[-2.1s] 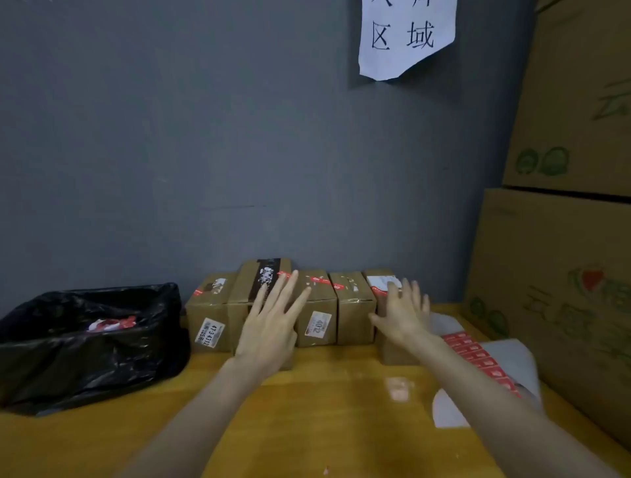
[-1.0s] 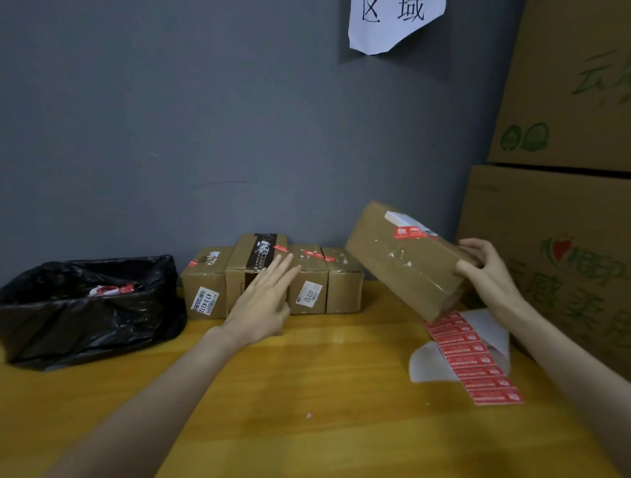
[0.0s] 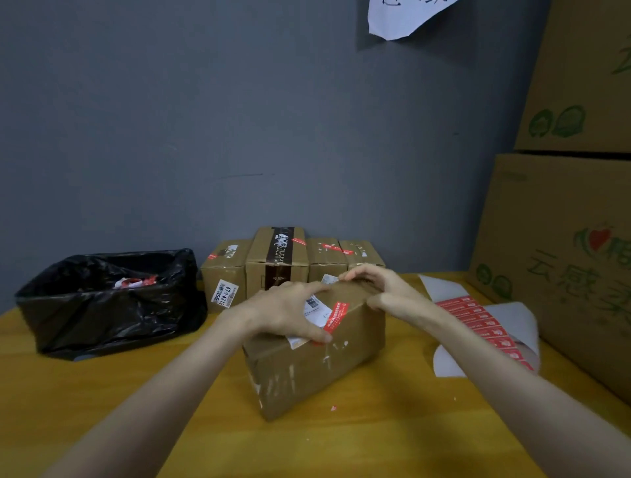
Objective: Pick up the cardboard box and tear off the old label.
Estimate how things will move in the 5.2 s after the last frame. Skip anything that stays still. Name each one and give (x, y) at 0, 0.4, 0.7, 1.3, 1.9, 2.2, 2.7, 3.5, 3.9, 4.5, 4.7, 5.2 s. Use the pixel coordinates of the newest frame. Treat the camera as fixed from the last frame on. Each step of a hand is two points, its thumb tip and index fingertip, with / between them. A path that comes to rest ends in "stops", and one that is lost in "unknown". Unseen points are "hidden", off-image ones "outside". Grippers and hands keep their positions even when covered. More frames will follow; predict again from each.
long brown cardboard box: (315, 350) (307, 335) (309, 336) (309, 334) (309, 333) (309, 333) (309, 333) (310, 340) (313, 340) stops
red sticker label: (336, 317) (328, 307) (324, 314) (323, 313) (323, 310) (323, 310) (324, 311) (323, 301) (320, 299) (316, 297) stops
left hand: (333, 337)/(332, 281) (335, 320)/(326, 289) (314, 292)/(323, 286) (312, 297)/(318, 294) (312, 295)/(318, 292) (312, 295)/(319, 293) (316, 300)/(321, 295) (313, 308)/(317, 294) (310, 303)/(319, 292) (306, 321)/(318, 292) stops
right hand: (367, 305)/(342, 283) (339, 289)/(331, 287) (330, 289)/(324, 289) (330, 288)/(326, 290) (331, 286)/(330, 293) (335, 285)/(331, 280) (331, 288)/(331, 291) (326, 291)/(327, 280) (323, 288)/(333, 285) (322, 288)/(333, 289) (322, 286)/(333, 287) (321, 286)/(332, 283)

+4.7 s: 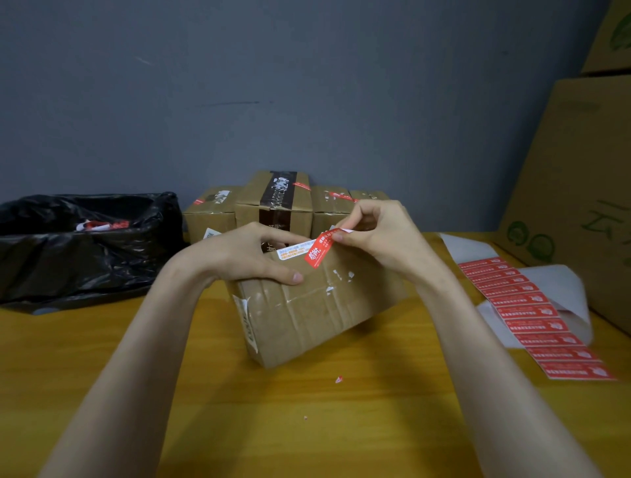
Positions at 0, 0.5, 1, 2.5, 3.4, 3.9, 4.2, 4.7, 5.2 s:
red sticker label: (321, 246) (321, 245) (322, 245) (315, 251) (322, 253) (354, 234) (348, 229) (330, 221) (323, 227)
left hand: (307, 275)/(322, 241) (307, 275)/(321, 240) (307, 275)/(322, 240) (304, 273)/(317, 236) (304, 273)/(317, 235) (305, 275)/(320, 237) (323, 262)/(321, 237) (314, 228)/(317, 222) (304, 236)/(310, 223)
right hand: (329, 234)/(343, 235) (328, 234)/(343, 229) (321, 241)/(323, 228) (326, 246)/(335, 243) (332, 250)/(344, 246) (345, 243)/(355, 235) (324, 246)/(352, 226) (336, 219)/(330, 212) (333, 224)/(318, 196)

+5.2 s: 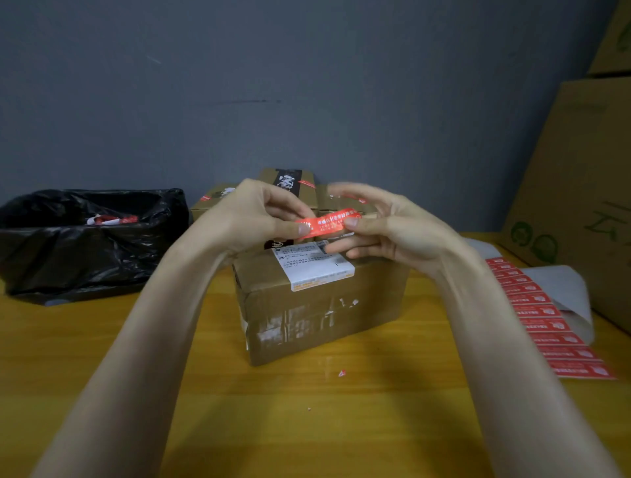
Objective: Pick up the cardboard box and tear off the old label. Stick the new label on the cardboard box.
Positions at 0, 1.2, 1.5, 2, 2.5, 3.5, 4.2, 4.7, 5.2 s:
long brown cardboard box: (321, 298) (325, 297) (330, 299) stops
red sticker label: (328, 224) (418, 204) (420, 200) (380, 230) (368, 233) (334, 239) (336, 244) (332, 248) (330, 259)
left hand: (310, 232)/(316, 219) (305, 296)/(314, 243) (306, 271)/(299, 250) (280, 238)/(282, 256) (317, 311)/(316, 250) (325, 251)/(322, 244) (315, 246)/(314, 239) (309, 244)/(308, 245) (310, 250)/(303, 246)
right hand: (339, 221)/(324, 193) (407, 209)/(420, 206) (401, 212)/(421, 200) (353, 243)/(379, 222) (351, 252)/(373, 222) (339, 231)/(339, 225) (355, 243)/(351, 240) (351, 247)/(355, 244) (348, 256)/(358, 238)

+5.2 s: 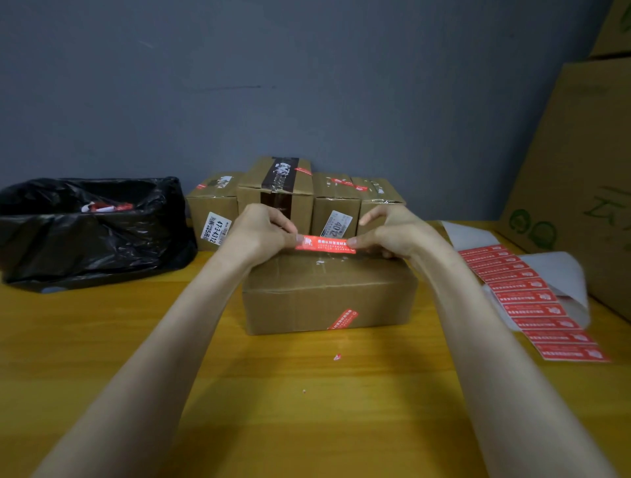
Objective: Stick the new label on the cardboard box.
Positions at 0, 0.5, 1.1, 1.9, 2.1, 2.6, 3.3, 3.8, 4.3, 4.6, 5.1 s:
red sticker label: (325, 244) (325, 252) (324, 258) stops
left hand: (306, 236)/(298, 232) (305, 242)/(291, 230) (307, 253)/(290, 233) (306, 256)/(293, 237) (306, 257)/(294, 239) (316, 244)/(289, 236) (319, 248)/(290, 242) (300, 258)/(290, 245) (302, 244)/(285, 240) (309, 247)/(289, 241) (286, 302)/(297, 241)
right hand: (344, 241)/(354, 223) (341, 244)/(356, 230) (338, 251)/(353, 233) (339, 253)/(353, 236) (341, 254)/(355, 235) (318, 243)/(349, 231) (316, 253)/(350, 243) (347, 258)/(368, 242) (345, 248)/(368, 240) (345, 251)/(368, 240) (346, 247)/(358, 239)

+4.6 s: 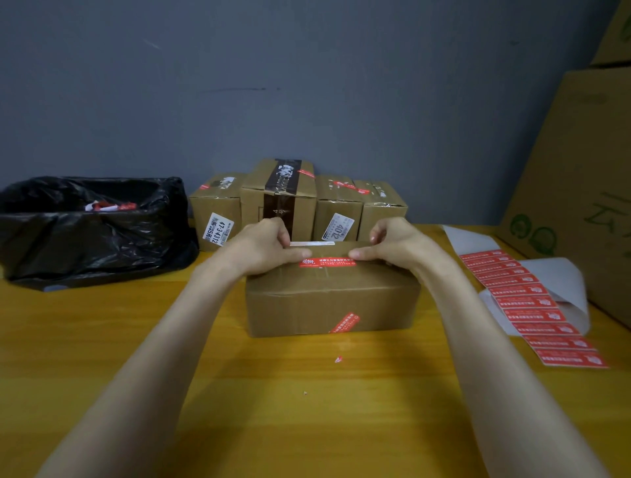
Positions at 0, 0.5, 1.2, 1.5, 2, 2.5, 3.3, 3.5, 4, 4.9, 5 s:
long brown cardboard box: (331, 288) (331, 286) (328, 269) (324, 272) stops
creased red sticker label: (346, 323) (346, 323) (339, 258) (334, 250) stops
left hand: (312, 249)/(291, 243) (288, 304)/(299, 243) (275, 207)/(270, 237) (293, 203)/(285, 218) (319, 262)/(324, 215) (322, 259)/(329, 218) stops
right hand: (347, 254)/(370, 243) (348, 249)/(360, 242) (364, 216)/(378, 232) (366, 215)/(377, 238) (351, 214)/(348, 216) (332, 228)/(332, 232) (332, 227)/(333, 227) (333, 227)/(332, 228) (336, 223)/(336, 230) (342, 219)/(340, 226) (339, 226)/(338, 233)

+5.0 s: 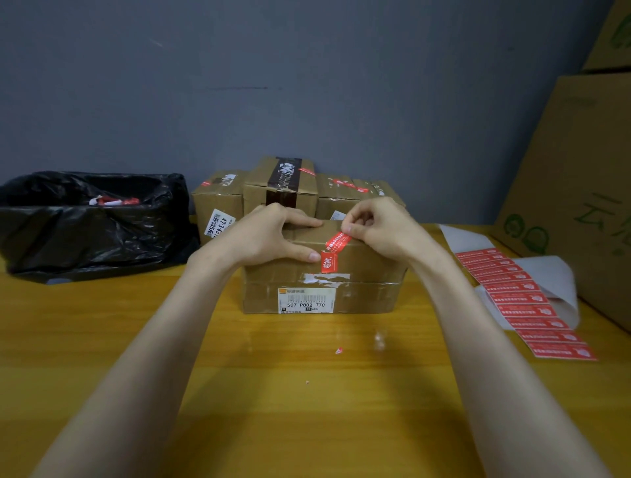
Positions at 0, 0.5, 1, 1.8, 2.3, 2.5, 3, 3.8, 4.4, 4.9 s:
right hand: (339, 222)/(339, 229) (340, 218)/(339, 233) (338, 222)/(340, 228) (340, 219)/(343, 228) (340, 219)/(343, 226) (340, 218)/(341, 226) (338, 219)/(340, 220) (331, 222)/(348, 219) (331, 243)/(331, 223) (337, 257)/(345, 245)

